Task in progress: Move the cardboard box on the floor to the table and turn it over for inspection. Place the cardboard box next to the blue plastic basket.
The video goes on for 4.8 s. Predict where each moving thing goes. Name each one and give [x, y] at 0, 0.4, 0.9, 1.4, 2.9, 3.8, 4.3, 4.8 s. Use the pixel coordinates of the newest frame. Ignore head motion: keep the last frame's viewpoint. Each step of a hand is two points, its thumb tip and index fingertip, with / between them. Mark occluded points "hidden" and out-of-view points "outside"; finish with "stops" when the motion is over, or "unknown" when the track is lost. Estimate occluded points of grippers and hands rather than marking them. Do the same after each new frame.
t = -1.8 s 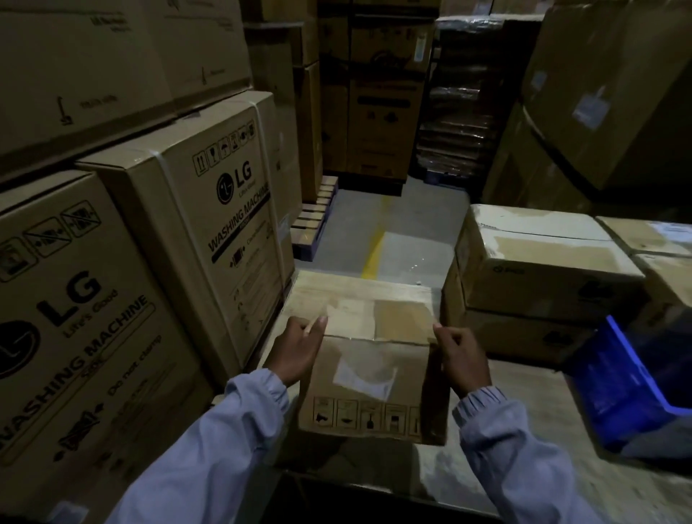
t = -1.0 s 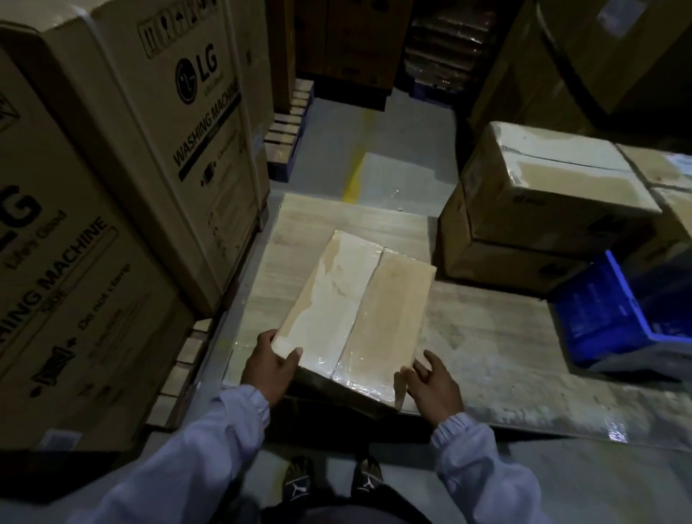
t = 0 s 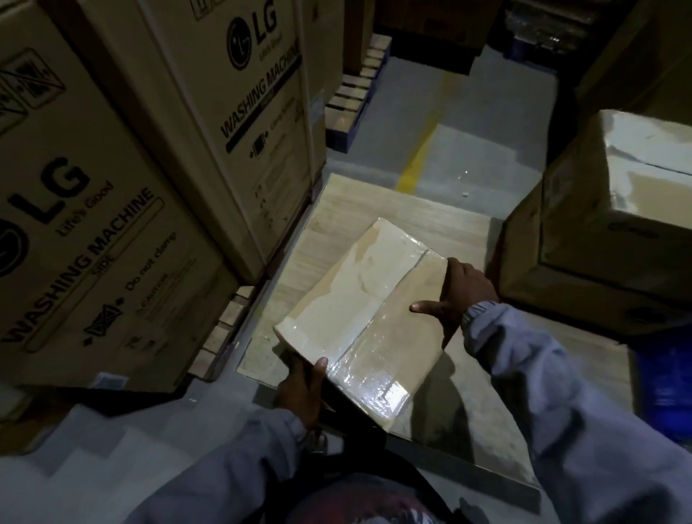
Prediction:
taped tan-and-white cardboard box: [365, 321] [395, 323] [415, 352] [406, 303] [447, 218] stops
left hand: [325, 355]/[309, 358] [337, 330]/[328, 333] [349, 344]/[348, 340] [351, 300]/[344, 279] [411, 201]/[399, 179] [359, 353]/[352, 326] [342, 523]/[323, 471] outside
right hand: [409, 306]/[445, 269] [439, 320]/[491, 307] [474, 400]/[499, 400] [475, 337]/[491, 323] [492, 259]/[517, 227] [436, 393]/[470, 362] outside/[455, 478] outside

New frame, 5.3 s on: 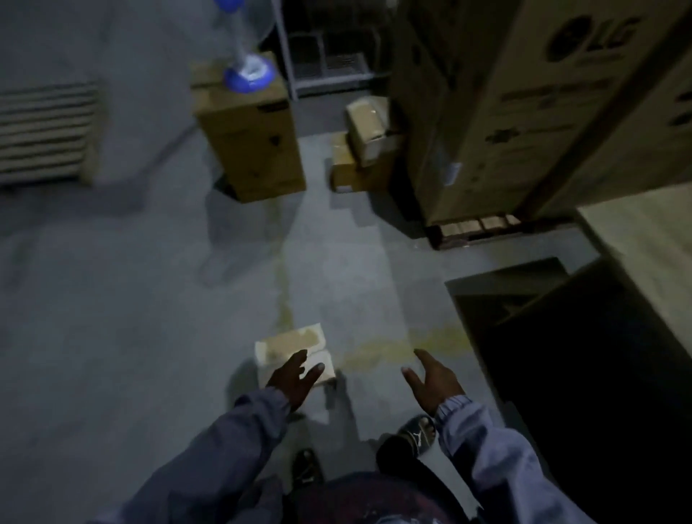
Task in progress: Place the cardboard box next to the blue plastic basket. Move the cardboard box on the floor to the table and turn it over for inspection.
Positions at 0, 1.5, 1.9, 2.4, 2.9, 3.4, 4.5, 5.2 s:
PICO cardboard box with UN 3481 label: [294, 355] [284, 348] [289, 357] [280, 331] [262, 288] [320, 289] [622, 354] outside
left hand: [322, 365]/[306, 350] [268, 360]/[258, 361] [269, 371]/[261, 374] [250, 345]/[245, 354] [200, 283]/[198, 294] [255, 261]/[253, 257] [580, 277]/[571, 269] [679, 252]/[668, 250]
right hand: [404, 367]/[417, 348] [314, 351]/[329, 343] [313, 354]/[324, 353] [313, 323]/[321, 323] [327, 289]/[334, 284] [391, 328]/[403, 312] outside outside

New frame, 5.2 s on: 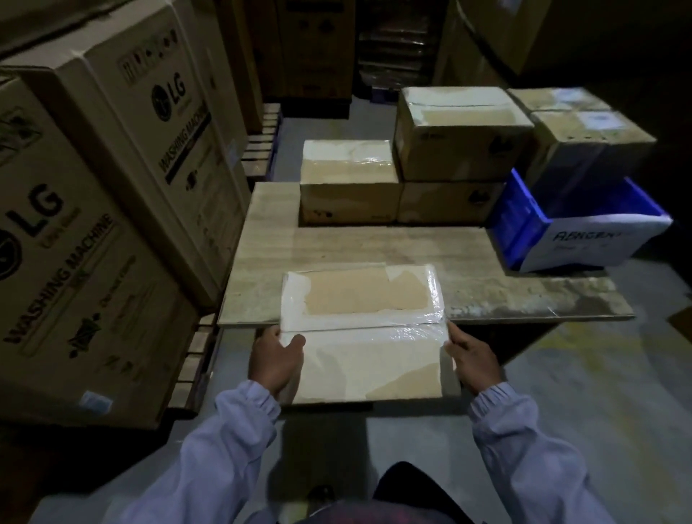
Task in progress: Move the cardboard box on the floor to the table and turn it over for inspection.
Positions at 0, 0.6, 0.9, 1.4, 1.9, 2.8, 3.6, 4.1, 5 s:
PICO cardboard box with UN 3481 label: [365, 333] [386, 264] [380, 259] [380, 259] [380, 250] [373, 234] [374, 237] [373, 249] [367, 254]
left hand: [301, 336]/[295, 333] [333, 267]/[324, 268] [322, 268]/[322, 255] [313, 266]/[314, 285] [298, 223]/[313, 250] [315, 214]/[312, 220] [320, 229]/[309, 233] [275, 268]/[274, 288] [311, 255]/[306, 250]
right hand: [447, 345]/[441, 321] [444, 273]/[437, 258] [438, 267]/[434, 252] [434, 274]/[435, 281] [462, 229]/[442, 244] [429, 217]/[427, 218] [422, 236]/[434, 223] [454, 250]/[436, 265] [421, 254]/[422, 247]

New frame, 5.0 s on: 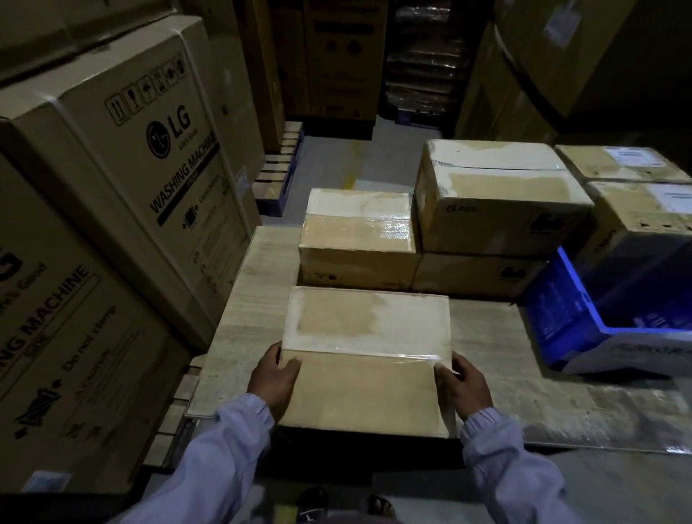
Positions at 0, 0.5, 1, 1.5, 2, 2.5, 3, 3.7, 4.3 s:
PICO cardboard box with UN 3481 label: [368, 360] [366, 346] [364, 348] [369, 354] [371, 330] [371, 330] [391, 319] [355, 321] [358, 319]
left hand: [297, 358]/[293, 345] [296, 342]/[293, 341] [270, 348]/[273, 369] [260, 332]/[290, 347] [296, 323]/[302, 317] [297, 323]/[303, 325] [314, 349]/[319, 353] [293, 300]/[303, 299] [302, 316]/[307, 311]
right hand: [437, 369]/[440, 353] [438, 364]/[432, 368] [461, 377]/[436, 386] [462, 357]/[454, 349] [447, 340]/[451, 312] [447, 334]/[444, 330] [447, 309]/[461, 277] [412, 338]/[447, 302] [424, 321]/[430, 283]

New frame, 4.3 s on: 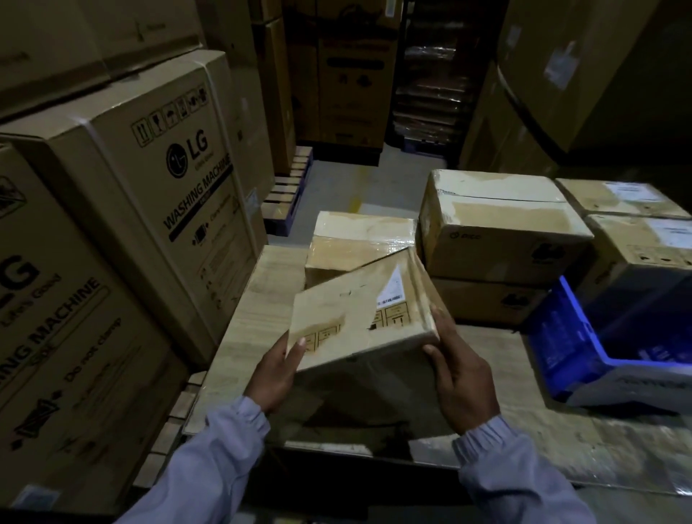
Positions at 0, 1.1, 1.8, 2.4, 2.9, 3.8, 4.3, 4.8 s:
PICO cardboard box with UN 3481 label: [362, 340] [372, 357] [394, 345] [395, 354] [358, 359] [360, 379] stops
left hand: [307, 335]/[311, 330] [294, 337]/[301, 324] [307, 354]/[314, 345] [350, 328]/[337, 304] [295, 342]/[298, 332] [282, 357]/[308, 364] [319, 396]/[311, 388] [324, 388]/[301, 342]
right hand: [427, 345]/[433, 307] [422, 402]/[456, 362] [430, 354]/[462, 310] [370, 389]/[378, 329] [390, 397]/[431, 330] [415, 386]/[413, 389] [417, 379]/[415, 361] [419, 393]/[425, 392]

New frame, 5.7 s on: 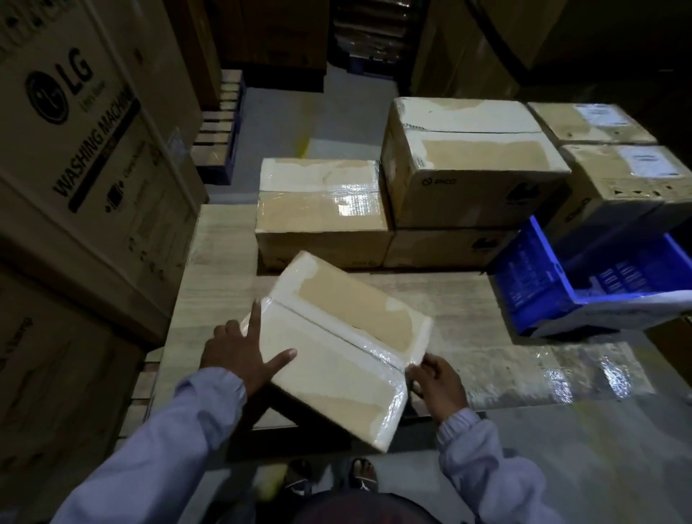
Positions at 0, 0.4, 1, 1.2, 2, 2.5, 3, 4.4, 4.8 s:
PICO cardboard box with UN 3481 label: [338, 349] [331, 356] [330, 354] [330, 354] [330, 354] [331, 355] [338, 379] [353, 346] [353, 346]
left hand: [294, 351]/[255, 301] [282, 389]/[243, 349] [290, 399]/[289, 362] [299, 386]/[285, 353] [289, 322]/[276, 289] [269, 310]/[230, 294] [255, 328]/[246, 330] [309, 354]/[291, 309] [310, 339]/[300, 303]
right hand: [405, 370]/[410, 358] [407, 360]/[410, 333] [359, 396]/[364, 363] [355, 389]/[366, 354] [362, 321]/[372, 288] [391, 302]/[421, 295] [408, 322]/[403, 335] [384, 360]/[391, 326] [385, 340]/[386, 315]

